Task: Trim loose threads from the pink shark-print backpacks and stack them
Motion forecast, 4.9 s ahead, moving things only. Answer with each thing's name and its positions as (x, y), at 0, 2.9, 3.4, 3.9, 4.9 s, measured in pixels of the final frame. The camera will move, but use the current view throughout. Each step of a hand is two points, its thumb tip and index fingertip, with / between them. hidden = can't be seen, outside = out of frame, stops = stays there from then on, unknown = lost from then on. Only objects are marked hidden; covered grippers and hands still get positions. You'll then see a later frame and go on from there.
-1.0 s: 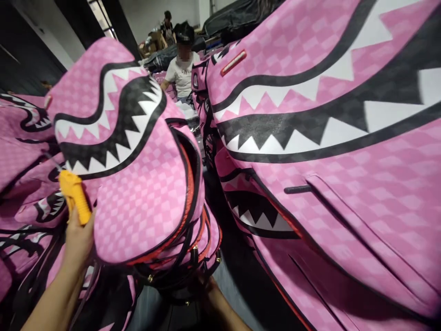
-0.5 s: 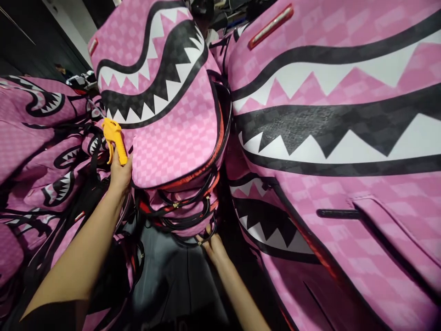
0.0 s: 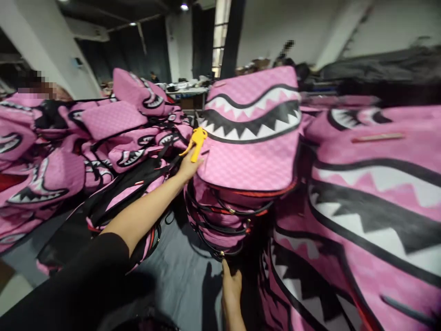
yellow air blow gun: hidden (103, 328) outside outside (88, 244)
stack of pink shark-print backpacks: (241, 161) (213, 195) stops
pink shark-print backpack: hidden hidden outside (68, 260) (80, 266)
right hand: (260, 257)/(262, 259) (121, 294)/(139, 290) outside (96, 330)/(130, 315) (88, 238)/(103, 236)

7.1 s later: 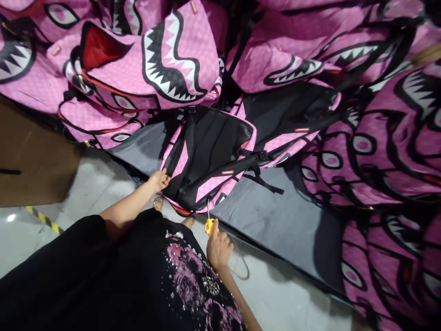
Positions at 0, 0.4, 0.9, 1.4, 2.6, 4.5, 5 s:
yellow air blow gun: (209, 226) (204, 217) (210, 202) (213, 203) hidden (215, 235) (215, 224)
pink shark-print backpack: (207, 158) (210, 149) (212, 144) (216, 142) (207, 141) hidden (180, 161)
left hand: (203, 169)/(203, 172) (209, 166)/(203, 173) (205, 164)/(202, 173) (205, 161)/(200, 173) (212, 188)/(209, 179) unknown
right hand: (254, 237)/(254, 222) (244, 239)/(248, 224) (244, 219)/(251, 210) (246, 221)/(250, 216) unknown

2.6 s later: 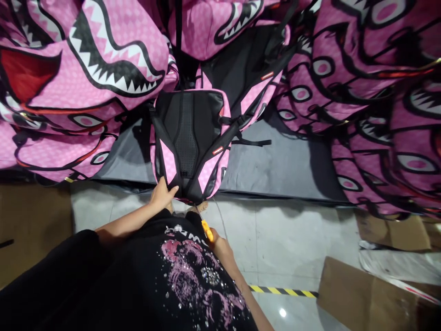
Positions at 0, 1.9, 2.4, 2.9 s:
yellow air blow gun: hidden (238, 224) (234, 215) hidden
pink shark-print backpack: (189, 143) hidden (173, 173) (180, 169)

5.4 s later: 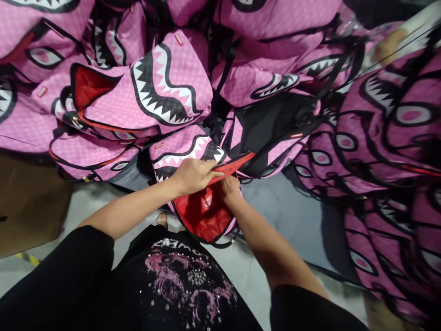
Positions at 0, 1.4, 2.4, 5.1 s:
yellow air blow gun: hidden (212, 196) (237, 215) hidden
pink shark-print backpack: (196, 179) (203, 168) (199, 177) (319, 220)
left hand: (258, 169)/(246, 171) (265, 169)/(252, 169) (263, 168)/(253, 167) (384, 179)/(376, 174)

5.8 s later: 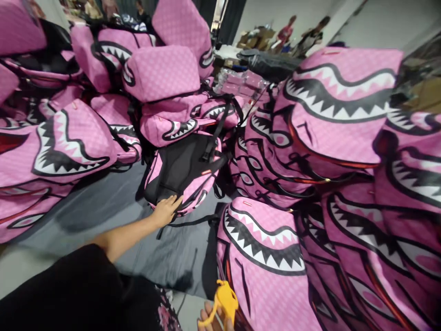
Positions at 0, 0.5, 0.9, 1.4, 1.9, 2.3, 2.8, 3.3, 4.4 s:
yellow air blow gun: hidden (184, 261) (189, 224) (154, 230) (214, 249) (175, 330) outside (130, 298) (144, 309)
pink shark-print backpack: (185, 173) (153, 239) (161, 239) (158, 244) (151, 238) (154, 239) (155, 231) hidden (167, 219)
left hand: (207, 211)/(215, 196) (154, 283)/(175, 269) (165, 229)/(164, 211) (152, 222)/(159, 224) (180, 288)/(190, 256) (171, 246)/(178, 245) (173, 263)/(181, 243) unknown

